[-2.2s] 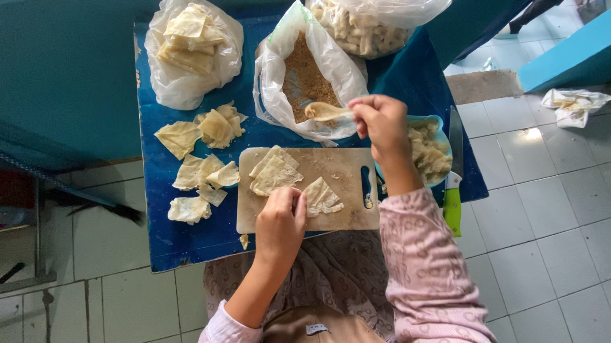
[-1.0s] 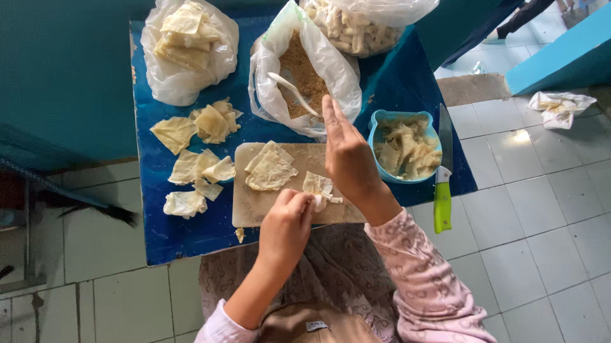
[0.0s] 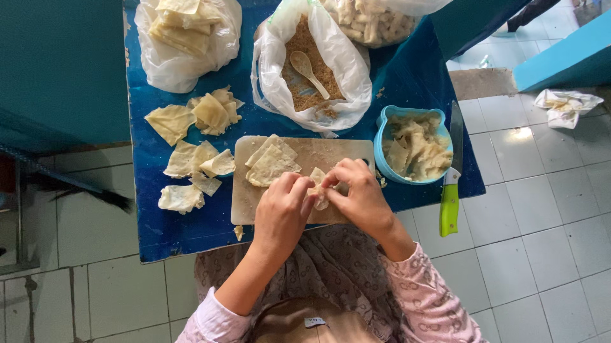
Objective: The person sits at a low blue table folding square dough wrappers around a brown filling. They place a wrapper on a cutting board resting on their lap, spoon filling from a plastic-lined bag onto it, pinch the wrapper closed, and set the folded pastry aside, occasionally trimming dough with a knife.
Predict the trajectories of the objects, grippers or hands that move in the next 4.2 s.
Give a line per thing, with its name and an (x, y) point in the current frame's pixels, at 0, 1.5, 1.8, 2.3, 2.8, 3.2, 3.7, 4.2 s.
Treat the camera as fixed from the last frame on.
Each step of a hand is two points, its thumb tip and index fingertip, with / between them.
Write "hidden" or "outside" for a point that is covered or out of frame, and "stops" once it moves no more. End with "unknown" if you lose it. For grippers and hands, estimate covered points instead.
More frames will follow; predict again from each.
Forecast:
left hand: (313, 197)/(310, 186) (306, 213)/(322, 190) (307, 207)/(320, 189) (306, 206)/(319, 190) (314, 196)/(309, 189) (301, 205)/(310, 194) (319, 195)/(310, 193) (303, 203)/(307, 194)
right hand: (324, 189)/(326, 186) (344, 205)/(341, 195) (337, 196)/(337, 188) (331, 196)/(327, 189) (326, 201)/(325, 193) (326, 199)/(328, 195) (327, 197)/(328, 185) (323, 202)/(324, 193)

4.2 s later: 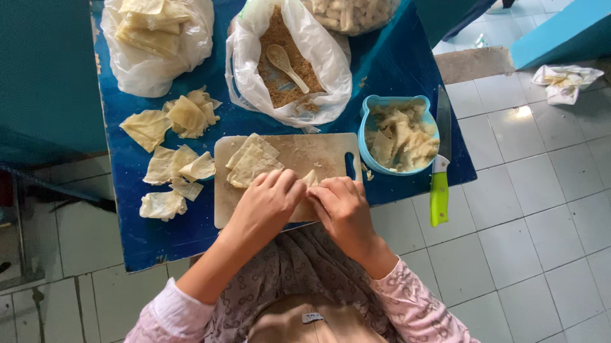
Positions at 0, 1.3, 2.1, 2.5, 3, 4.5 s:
white plastic spoon: (285, 67) (285, 67) (285, 67) (285, 67) (285, 67) (288, 85)
triangular dough wrapper: (309, 182) (302, 192) (298, 183) (292, 176) hidden hidden
triangular dough wrapper: (254, 162) (254, 162) (254, 162) (254, 162) (254, 162) (306, 178)
left hand: (293, 200)/(296, 191) (293, 210)/(295, 199) (281, 195)/(285, 159) (233, 166)/(219, 135) (241, 163)/(238, 156) (291, 181)/(284, 183)
right hand: (312, 198)/(312, 189) (310, 203)/(309, 197) (323, 188)/(303, 155) (297, 176)/(299, 170) outside (302, 86)/(299, 83)

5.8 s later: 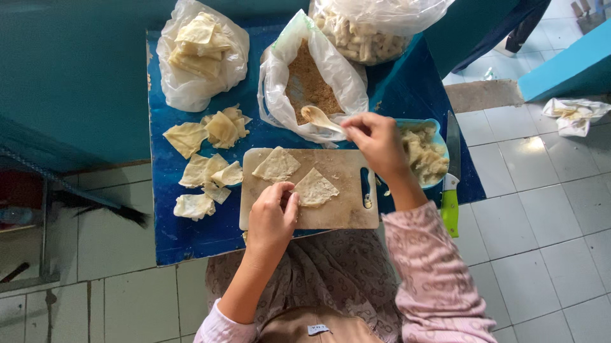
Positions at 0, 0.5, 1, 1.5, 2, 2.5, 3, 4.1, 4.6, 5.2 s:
white plastic spoon: (323, 119) (327, 191) (327, 168) (303, 95) stops
left hand: (296, 195)/(292, 187) (295, 192)/(293, 187) (301, 194)/(303, 184) (311, 198)/(307, 193) (311, 200)/(305, 190) (311, 198)/(312, 189) (311, 198)/(309, 182) (312, 194)/(310, 189) (296, 213)/(307, 185) (310, 194)/(304, 192)
right hand: (348, 128)/(343, 124) (356, 221)/(347, 204) (355, 196)/(347, 179) (330, 191)/(338, 190) (319, 190)/(324, 181) (330, 207)/(322, 193) (329, 205)/(318, 190) (322, 197)/(326, 194) (322, 207)/(317, 192) (320, 193)/(322, 188)

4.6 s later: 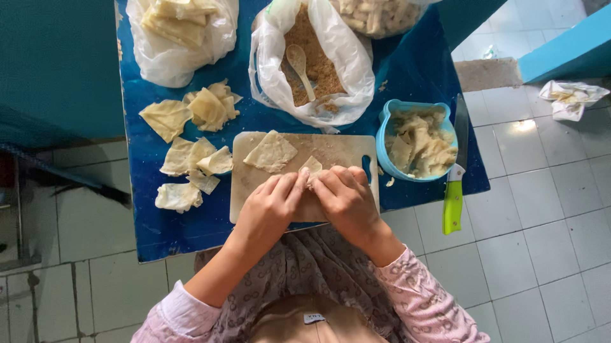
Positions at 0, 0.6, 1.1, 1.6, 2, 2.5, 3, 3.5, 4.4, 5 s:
white plastic spoon: (301, 71) (301, 71) (301, 71) (301, 71) (301, 71) (301, 71) (301, 71) (301, 71) (304, 56) (321, 119)
triangular dough wrapper: (312, 171) (312, 169) (310, 166) (307, 183) (304, 176) (300, 166) hidden hidden hidden hidden
triangular dough wrapper: (270, 152) (270, 152) (270, 152) (270, 152) (270, 152) (270, 152) (270, 152) (288, 154) (332, 170) (300, 184)
left hand: (291, 201)/(303, 172) (305, 180)/(299, 178) (294, 192)/(301, 177) (298, 196)/(295, 192) (297, 209)/(300, 173) (251, 163)/(240, 132) (266, 158)/(256, 153) (281, 155)/(281, 153) (324, 170)/(322, 168) (284, 182)/(281, 181)
right hand: (319, 195)/(314, 179) (316, 180)/(319, 175) (320, 190)/(314, 173) (316, 200)/(313, 189) (321, 204)/(312, 173) (309, 168)/(308, 153) (412, 1)/(406, 15) (301, 171)/(302, 162) (320, 52)/(318, 55) (351, 122)/(349, 124)

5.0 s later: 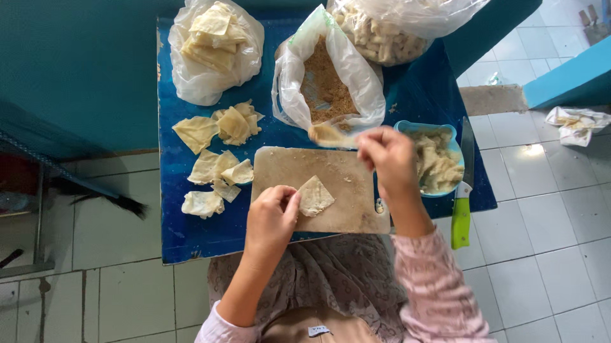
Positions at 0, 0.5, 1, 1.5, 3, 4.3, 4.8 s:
white plastic spoon: (334, 137) (319, 204) (324, 109) (310, 72) stops
triangular dough wrapper: (314, 196) (312, 195) (315, 196) (312, 193) (317, 186) hidden (316, 172)
left hand: (298, 195)/(295, 194) (294, 199)/(291, 190) (304, 199)/(301, 195) (310, 206)/(306, 202) (311, 198)/(306, 193) (298, 206)/(306, 167) (212, 183)/(198, 148)
right hand: (362, 141)/(359, 142) (342, 229)/(337, 216) (347, 156)/(342, 134) (325, 200)/(330, 197) (319, 205)/(322, 200) (326, 202)/(317, 167) (320, 176)/(321, 167)

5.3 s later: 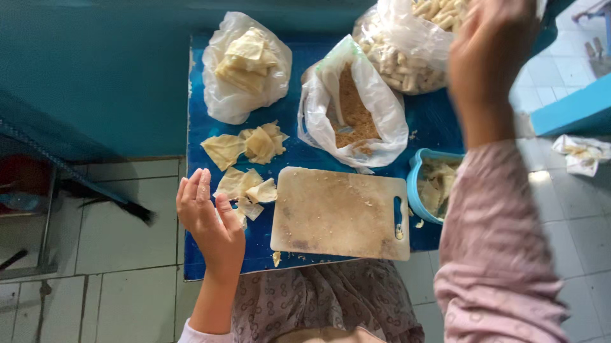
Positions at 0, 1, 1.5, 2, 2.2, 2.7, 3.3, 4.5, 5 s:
bunch of dough wrapper pieces: (264, 143) (280, 182) (261, 184) stops
thin folded dough wrapper: hidden hidden (317, 194) (297, 211) (309, 210) (298, 207) (352, 205) (336, 204) (331, 207)
small torn dough scrap: hidden hidden hidden hidden hidden (347, 195) (392, 255) hidden hidden
left hand: (222, 196)/(207, 173) (269, 178)/(267, 157) (308, 206)/(301, 179) (284, 207)/(295, 185) (291, 207)/(291, 184) (286, 205)/(290, 184) (335, 203)/(323, 191) (324, 203)/(323, 192) (319, 212)/(320, 205)
right hand: (456, 18)/(458, 20) (303, 177)/(296, 176) (329, 202)/(318, 178) (317, 202)/(319, 197) (330, 199)/(332, 196) (336, 203)/(337, 191) (403, 250)/(405, 243) (348, 215)/(344, 209) (420, 225)/(428, 213)

